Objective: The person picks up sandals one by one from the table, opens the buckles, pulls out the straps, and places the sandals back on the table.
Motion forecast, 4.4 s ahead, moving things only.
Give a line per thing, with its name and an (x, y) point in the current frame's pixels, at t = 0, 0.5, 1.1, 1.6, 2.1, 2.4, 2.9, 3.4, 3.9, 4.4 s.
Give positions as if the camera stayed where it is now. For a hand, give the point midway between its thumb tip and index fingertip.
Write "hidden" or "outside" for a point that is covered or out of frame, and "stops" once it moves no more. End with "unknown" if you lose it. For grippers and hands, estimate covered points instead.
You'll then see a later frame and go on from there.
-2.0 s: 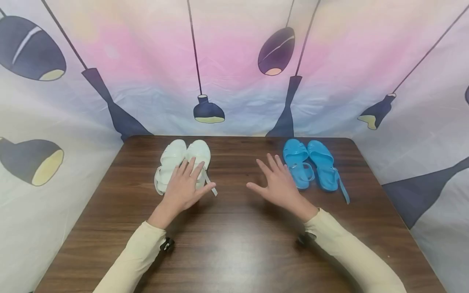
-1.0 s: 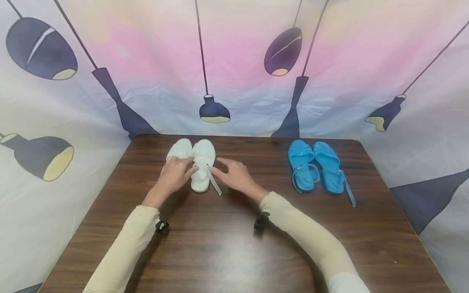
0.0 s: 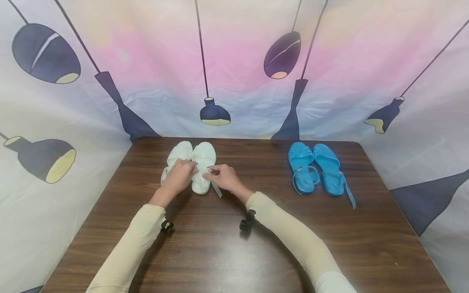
white sandal: (203, 168) (205, 168) (217, 167) (235, 171) (251, 189) (254, 196) (255, 203) stops
left hand: (190, 167) (194, 166) (206, 163) (225, 170) (241, 186) (244, 194) (245, 202) (244, 205) (251, 200) (260, 208)
right hand: (199, 171) (203, 170) (216, 169) (235, 175) (251, 192) (255, 200) (255, 210) (256, 212) (259, 210) (262, 213)

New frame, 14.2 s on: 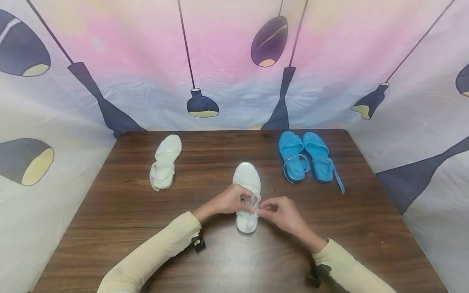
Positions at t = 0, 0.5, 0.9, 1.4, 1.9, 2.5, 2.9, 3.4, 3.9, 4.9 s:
left hand: (249, 210) (247, 210) (251, 209) (251, 209) (251, 210) (251, 209) (250, 207) (245, 199) (245, 196) (248, 203)
right hand: (252, 212) (253, 209) (255, 208) (255, 205) (254, 204) (268, 200) (275, 211) (268, 205) (251, 202) (248, 205)

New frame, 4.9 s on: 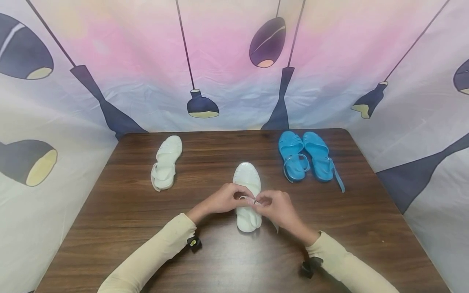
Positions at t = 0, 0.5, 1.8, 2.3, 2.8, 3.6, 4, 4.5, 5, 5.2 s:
left hand: (248, 203) (243, 199) (247, 201) (240, 194) (250, 196) (242, 198) (246, 200) stops

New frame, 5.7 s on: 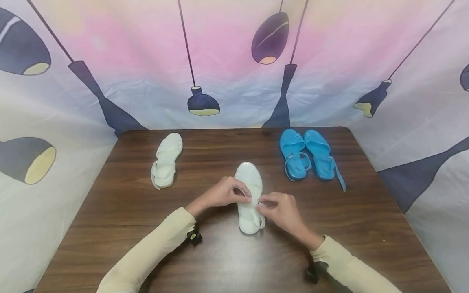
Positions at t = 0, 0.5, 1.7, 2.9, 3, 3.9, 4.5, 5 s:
left hand: (244, 201) (250, 201) (245, 201) (247, 192) (248, 191) (234, 196) (239, 212) (239, 214)

